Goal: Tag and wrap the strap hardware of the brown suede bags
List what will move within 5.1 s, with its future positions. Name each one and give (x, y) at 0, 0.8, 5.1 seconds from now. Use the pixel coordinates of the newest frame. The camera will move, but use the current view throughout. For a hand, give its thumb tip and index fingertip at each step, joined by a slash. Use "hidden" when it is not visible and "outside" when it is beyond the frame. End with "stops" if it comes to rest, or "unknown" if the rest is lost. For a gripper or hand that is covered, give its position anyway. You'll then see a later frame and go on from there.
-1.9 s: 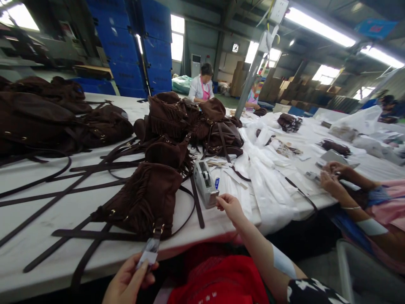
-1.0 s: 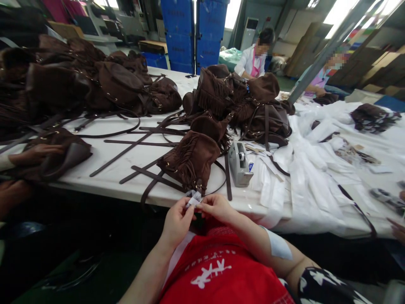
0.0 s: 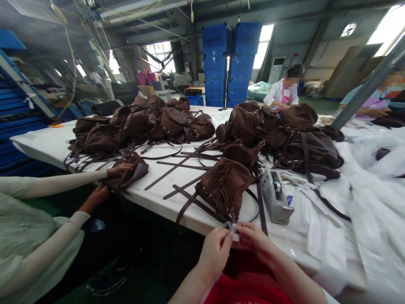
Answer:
brown suede fringed bag: (227, 187) (231, 181) (225, 170)
small plastic-wrapped tag: (233, 231) (246, 228) (241, 211)
left hand: (229, 231)/(233, 240) (208, 180)/(209, 178) (176, 238)/(171, 237)
right hand: (236, 226)/(236, 230) (254, 222)/(255, 228) (240, 210)/(240, 210)

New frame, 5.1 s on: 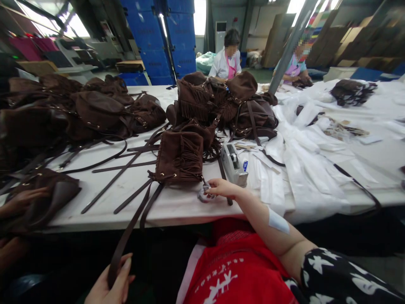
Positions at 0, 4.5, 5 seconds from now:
long translucent plastic sleeve: hidden (237, 217) (209, 233)
right hand: (204, 193)/(204, 193) (219, 263)/(213, 260) (219, 200)/(211, 203)

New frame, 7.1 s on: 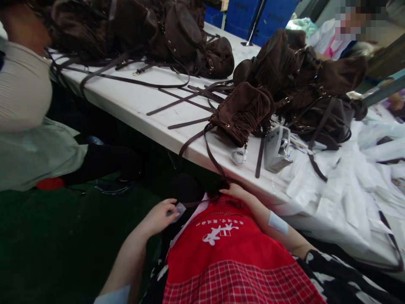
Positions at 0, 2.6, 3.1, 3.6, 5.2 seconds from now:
brown suede fringed bag: (244, 113) (242, 121) (228, 123) (225, 131) (222, 100)
left hand: (180, 214)/(176, 220) (138, 87)/(137, 75) unknown
right hand: (221, 193)/(221, 188) (217, 107)/(214, 109) (260, 109)/(244, 103) (261, 113)/(244, 113) (201, 138)/(195, 148)

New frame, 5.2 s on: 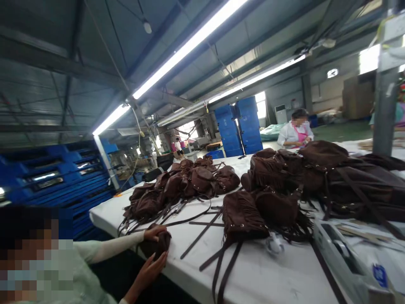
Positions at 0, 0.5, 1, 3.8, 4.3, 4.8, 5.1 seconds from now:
left hand: (169, 271)/(174, 264) (176, 276)/(184, 275) outside outside unknown
right hand: (231, 293)/outside outside outside unknown

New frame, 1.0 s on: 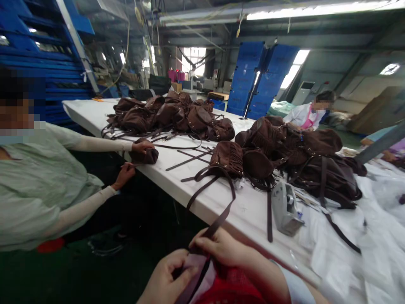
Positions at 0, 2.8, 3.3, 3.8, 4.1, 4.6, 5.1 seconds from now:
long translucent plastic sleeve: (193, 274) (187, 270) (183, 264) (179, 259) (177, 257) (174, 255) (182, 272)
left hand: (198, 267)/(199, 273) (188, 254)/(188, 258) unknown

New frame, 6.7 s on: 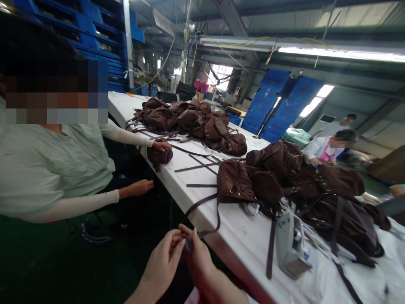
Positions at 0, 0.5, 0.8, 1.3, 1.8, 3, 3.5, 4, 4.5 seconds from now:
brown suede fringed bag: (235, 182) (234, 181) (235, 182) (235, 182) (236, 183) (227, 189) (228, 188) stops
long translucent plastic sleeve: (188, 245) (175, 251) (163, 283) (184, 247) (175, 268) (200, 233) (195, 236) (190, 232) (182, 263)
left hand: (183, 244)/(184, 238) (168, 259)/(172, 264) (155, 283)/outside (183, 254)/(185, 258) (174, 260)/(176, 283) (206, 224)/(204, 237) (208, 218)/(205, 230) (188, 245)/(182, 244) (192, 229)/(192, 237)
right hand: (195, 228)/(180, 228) (194, 232)/(188, 228) (203, 225)/(199, 228) (196, 228)/(196, 239) (211, 219)/(210, 226) (211, 220)/(212, 226) (221, 215)/(220, 207) (209, 238)/(208, 247) outside

